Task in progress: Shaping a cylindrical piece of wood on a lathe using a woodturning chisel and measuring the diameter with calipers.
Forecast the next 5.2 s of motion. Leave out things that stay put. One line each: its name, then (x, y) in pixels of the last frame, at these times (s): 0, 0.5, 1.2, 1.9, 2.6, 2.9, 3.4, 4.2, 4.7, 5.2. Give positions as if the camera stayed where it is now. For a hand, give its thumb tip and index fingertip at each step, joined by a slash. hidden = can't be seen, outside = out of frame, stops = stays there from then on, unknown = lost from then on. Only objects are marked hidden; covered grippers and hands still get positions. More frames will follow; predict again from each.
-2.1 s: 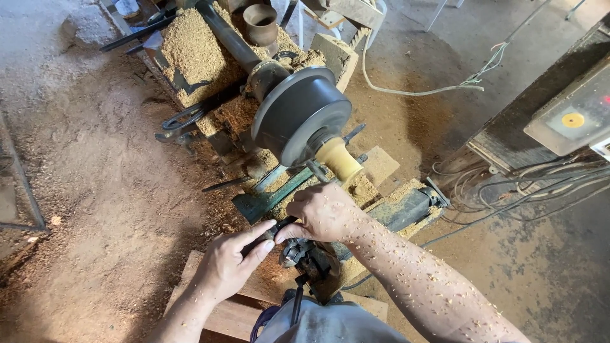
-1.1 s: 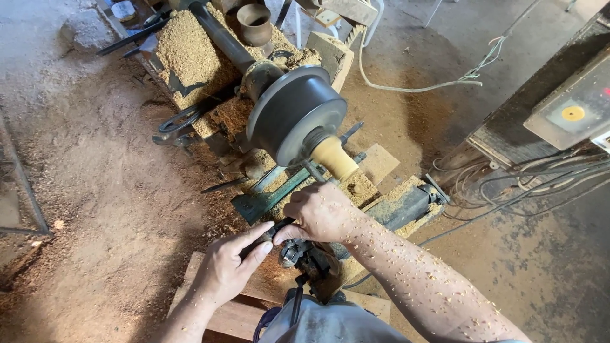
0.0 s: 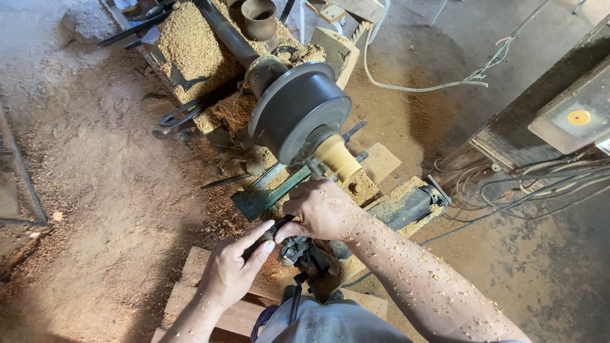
right hand: (279, 240)/(296, 218) (281, 238)/(293, 219) (280, 238)/(286, 216) (279, 238)/(280, 218) (282, 238)/(280, 218) (280, 235)/(281, 217) (279, 232)/(280, 213) (274, 227)/(280, 210) (273, 229)/(282, 210) (273, 230)/(285, 209)

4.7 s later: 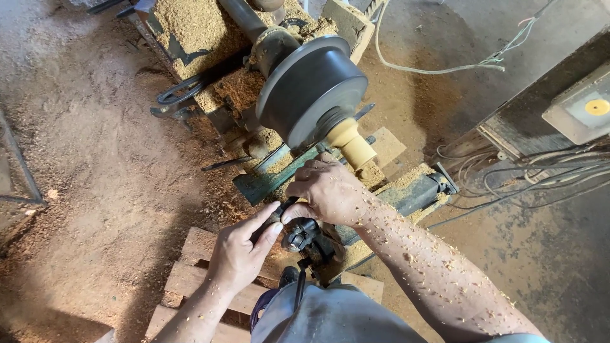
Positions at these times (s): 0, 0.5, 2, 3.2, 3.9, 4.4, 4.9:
right hand: (285, 219)/(293, 199) (285, 220)/(296, 197) (283, 217)/(299, 197) (282, 218)/(303, 198) (281, 221)/(306, 199) stops

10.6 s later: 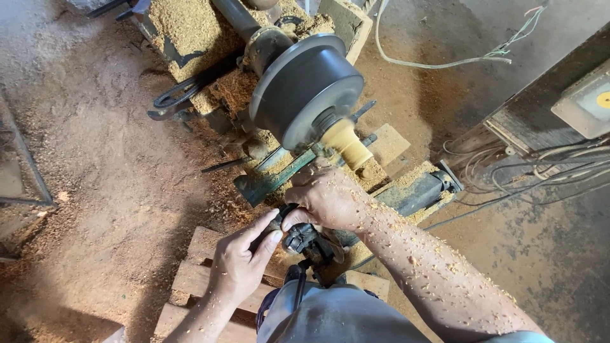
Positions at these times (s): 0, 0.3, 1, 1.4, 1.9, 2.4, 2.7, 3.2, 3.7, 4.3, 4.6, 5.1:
dark-handled woodturning chisel: (287, 210) (286, 210) (286, 212) (293, 218) (298, 219) stops
left hand: (276, 237)/(274, 212) (276, 238)/(273, 213) (278, 240)/(272, 213) (287, 249)/(281, 217) (293, 252)/(289, 215) (296, 250)/(290, 216) (298, 251)/(292, 217) (299, 254)/(294, 219) (300, 253)/(291, 218) (297, 252)/(292, 216) (299, 253)/(292, 217) (300, 256)/(294, 220)
right hand: (284, 227)/(296, 202) (283, 223)/(294, 205) (283, 224)/(285, 205) (297, 225)/(291, 211) (294, 212)/(293, 206) (307, 208)/(292, 204) (309, 211)/(291, 202) stops

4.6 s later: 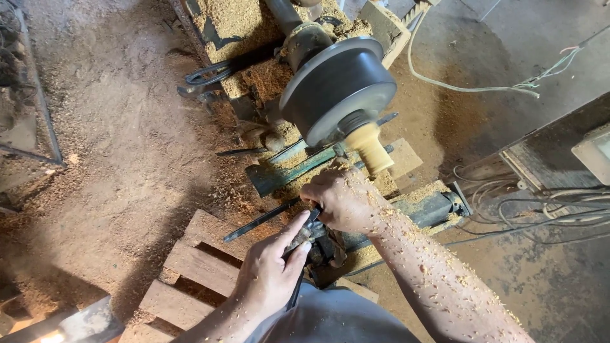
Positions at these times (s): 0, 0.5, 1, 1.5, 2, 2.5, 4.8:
left hand: (306, 246)/(305, 210) (308, 249)/(306, 213) (311, 249)/(308, 212) (309, 247)/(306, 210) (309, 247)/(306, 210) (307, 244)/(304, 208) (294, 240)/(303, 205)
right hand: (325, 208)/(315, 202) (321, 210)/(307, 203) (321, 210)/(309, 204) (319, 206)/(306, 200) (320, 204)/(310, 202) (320, 207)/(298, 197) (320, 216)/(318, 203)

